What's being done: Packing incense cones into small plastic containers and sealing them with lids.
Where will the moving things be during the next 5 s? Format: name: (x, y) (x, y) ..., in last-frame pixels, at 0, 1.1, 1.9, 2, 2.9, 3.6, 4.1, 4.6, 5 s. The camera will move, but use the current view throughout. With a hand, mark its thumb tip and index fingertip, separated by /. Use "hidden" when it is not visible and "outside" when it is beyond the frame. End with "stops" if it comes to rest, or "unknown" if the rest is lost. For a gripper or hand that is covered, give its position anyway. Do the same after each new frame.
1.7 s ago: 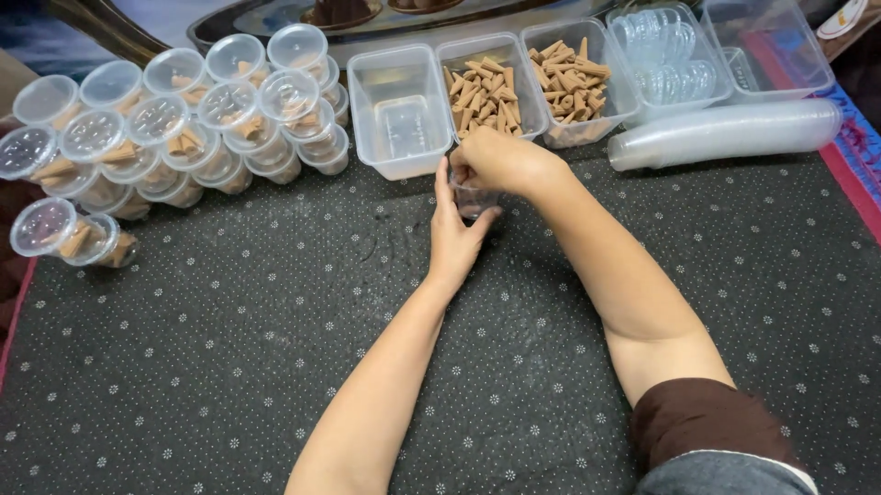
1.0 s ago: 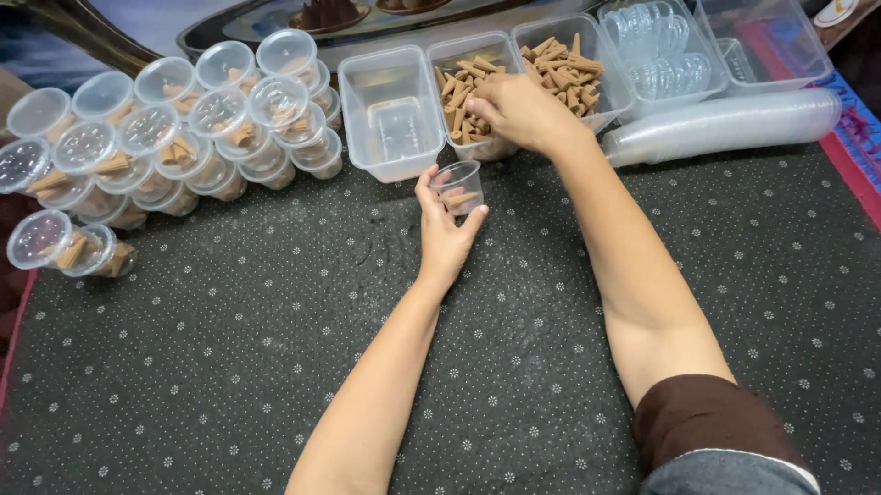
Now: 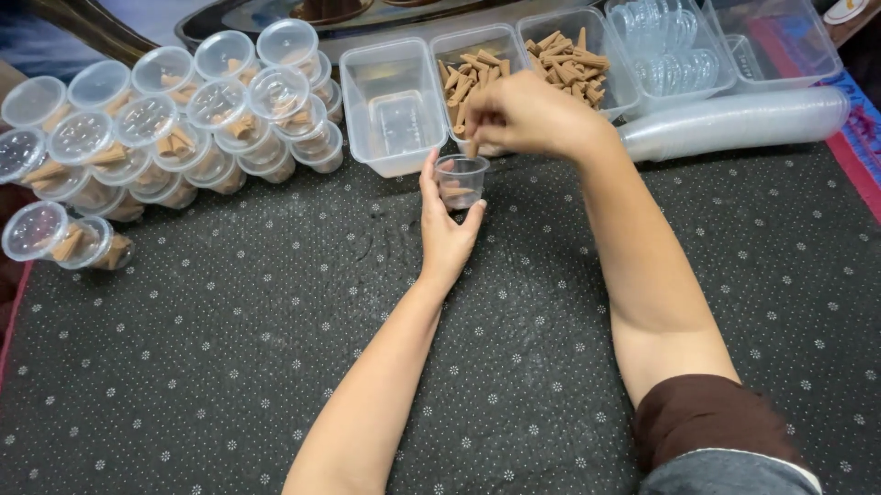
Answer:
brown incense cone: (472, 146) (469, 199) (466, 199) (465, 199) hidden hidden hidden hidden hidden
brown incense cone: hidden hidden hidden hidden (458, 171) (464, 197) (457, 194) stops
left hand: (481, 202)/(434, 150) (477, 213)/(447, 163) (485, 206)/(446, 164) (485, 205)/(445, 164) (490, 211)/(437, 155) (483, 205)/(447, 167) (475, 203)/(439, 170) stops
right hand: (479, 140)/(474, 144) (473, 103)/(466, 110) (489, 111)/(485, 118) (498, 107)/(488, 115) (464, 196)/(455, 191) (479, 114)/(492, 115) (472, 115)/(512, 153) (471, 111)/(515, 147) (488, 109)/(502, 126)

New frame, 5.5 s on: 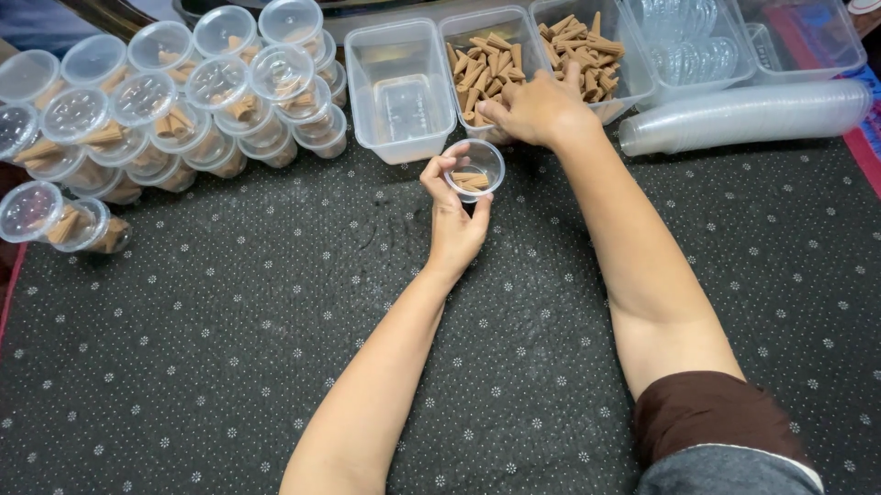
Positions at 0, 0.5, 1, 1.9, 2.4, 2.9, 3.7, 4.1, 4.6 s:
small clear plastic cup: (472, 170) (465, 169) (467, 169) (474, 173) (474, 172) (472, 170) (471, 183) (449, 251) (437, 266)
round clear plastic lid: hidden hidden hidden hidden hidden hidden hidden (478, 166) (425, 239)
brown incense cone: hidden hidden (488, 109) (473, 173) (473, 172) (472, 172) (471, 185) (449, 252) hidden
left hand: (484, 196)/(457, 165) (484, 194)/(448, 159) (484, 193)/(449, 158) (487, 198)/(451, 157) (489, 199)/(454, 157) (487, 199)/(452, 155) (488, 211)/(447, 165) (472, 267)/(416, 233) (464, 284)/(400, 238)
right hand: (477, 101)/(513, 120) (484, 112)/(492, 121) (494, 117)/(503, 123) (553, 66)/(553, 59) unknown

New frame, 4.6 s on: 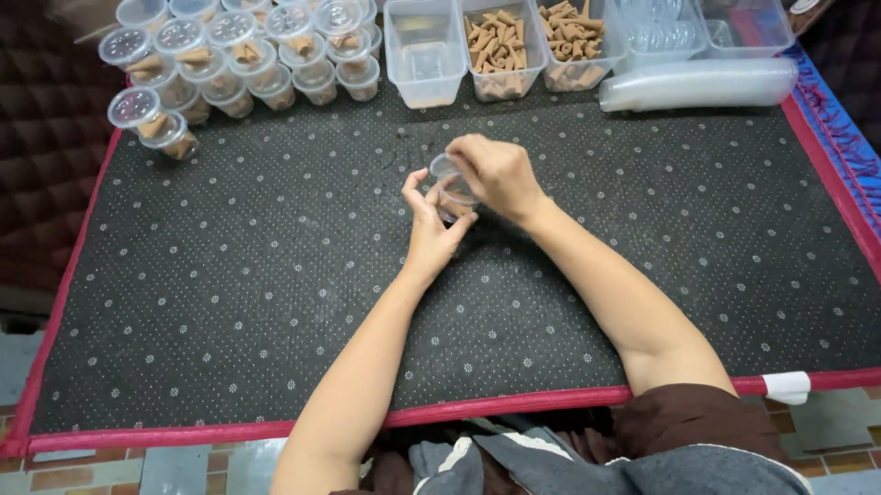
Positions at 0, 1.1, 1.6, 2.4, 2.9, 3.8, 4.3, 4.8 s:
small clear plastic cup: (456, 201) (427, 189) (426, 188) (425, 179) (422, 178) (430, 188) (424, 197) (422, 182)
round clear plastic lid: (449, 168) (426, 169) (424, 171) (427, 166) (424, 171) (431, 188) (424, 197) (422, 179)
left hand: (477, 218)/(426, 173) (448, 199)/(412, 147) (446, 201)/(417, 152) (440, 199)/(421, 161) (430, 189)/(400, 164) (413, 178)/(426, 157) (398, 171)/(420, 173) (415, 183)/(402, 165)
right hand: (454, 154)/(451, 155) (439, 178)/(428, 165) (428, 186)/(418, 168) (441, 164)/(443, 157) (438, 166)/(434, 158) (435, 165)/(430, 159) (429, 174)/(420, 166) (435, 164)/(434, 161)

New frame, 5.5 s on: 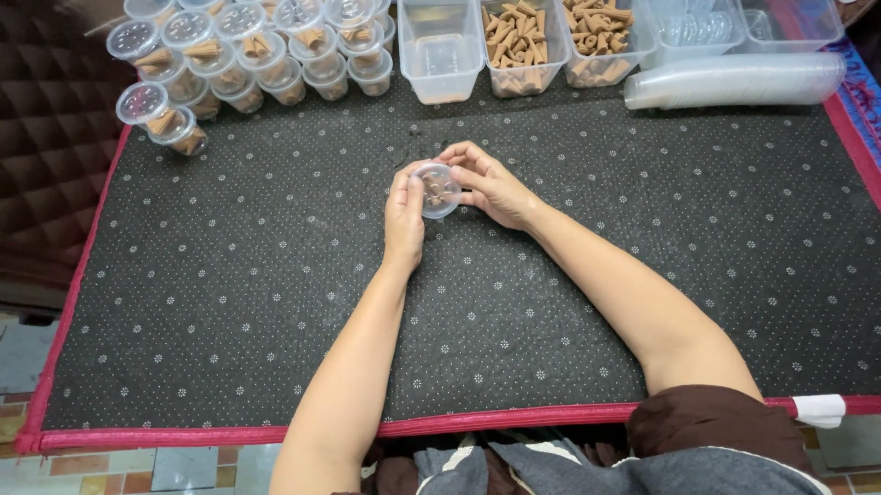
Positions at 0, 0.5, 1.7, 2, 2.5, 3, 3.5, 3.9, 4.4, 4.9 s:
small clear plastic cup: (436, 193) (433, 191) (440, 194) (437, 191) (451, 183) (453, 184) (451, 186) (444, 199) stops
round clear plastic lid: (436, 191) (433, 189) (440, 193) (437, 188) (451, 181) (453, 182) (451, 184) (444, 198) stops
left hand: (413, 175)/(429, 163) (407, 175)/(420, 161) (415, 178)/(409, 157) (419, 178)/(424, 168) (442, 190)/(423, 173) (446, 193)/(421, 170) (439, 189)/(422, 171) (423, 179)/(418, 159) (432, 187)/(433, 171) (430, 186)/(436, 174)
right hand: (445, 168)/(439, 158) (444, 166)/(432, 149) (446, 165)/(443, 165) (448, 169)/(449, 163) (458, 157)/(462, 157) (457, 157)/(460, 154) (456, 162)/(458, 158) (443, 174)/(446, 170) (442, 173)/(442, 164) (441, 173)/(443, 173)

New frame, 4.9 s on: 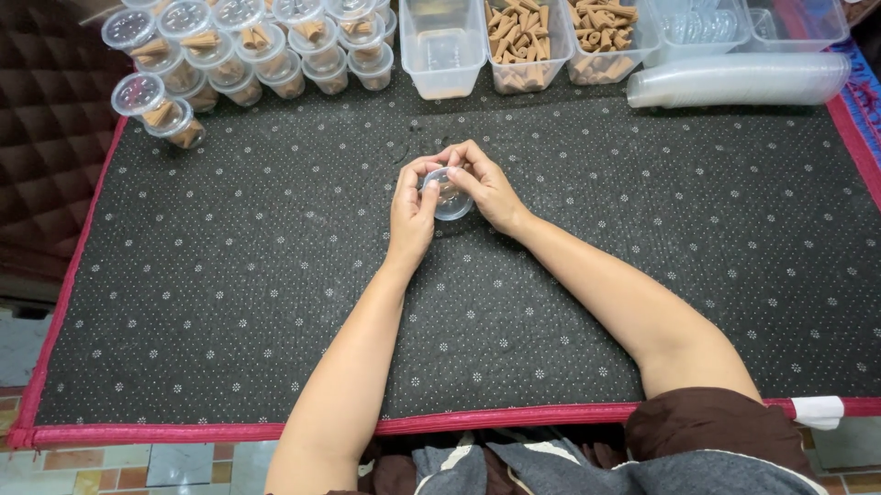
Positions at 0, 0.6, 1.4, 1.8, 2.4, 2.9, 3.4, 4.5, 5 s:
small clear plastic cup: (447, 195) (441, 197) (450, 177) (453, 181) (451, 183) (449, 183) (449, 198) (455, 190) (452, 189)
round clear plastic lid: (447, 194) (441, 196) (450, 173) (453, 178) (451, 181) (449, 180) (449, 196) (455, 189) (452, 187)
left hand: (433, 180)/(439, 169) (421, 171)/(435, 166) (442, 183)/(422, 163) (440, 183)/(416, 160) (434, 181)/(430, 168) (430, 179)/(430, 164) (427, 175)/(437, 165) (442, 181)/(425, 156) (445, 184)/(418, 156)
right hand: (444, 167)/(446, 168) (443, 170)/(447, 172) (462, 153)/(463, 148) (458, 156)/(458, 153) (455, 158)/(458, 156) (452, 159)/(454, 153) (445, 167)/(447, 164) (452, 161)/(454, 161) (453, 159)/(455, 161)

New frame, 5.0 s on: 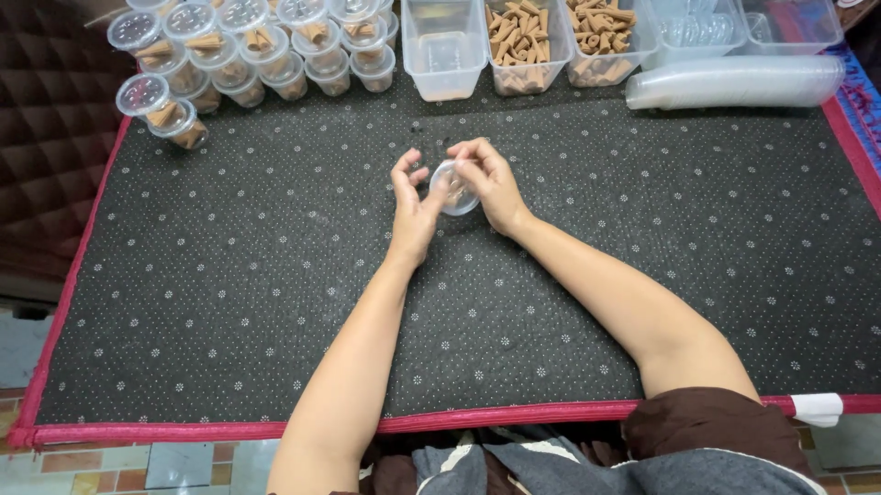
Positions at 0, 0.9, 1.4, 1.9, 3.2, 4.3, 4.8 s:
left hand: (447, 184)/(420, 157) (439, 180)/(425, 160) (447, 187)/(421, 159) (441, 183)/(427, 161) (442, 181)/(429, 160) (450, 185)/(436, 169) (449, 189)/(434, 169)

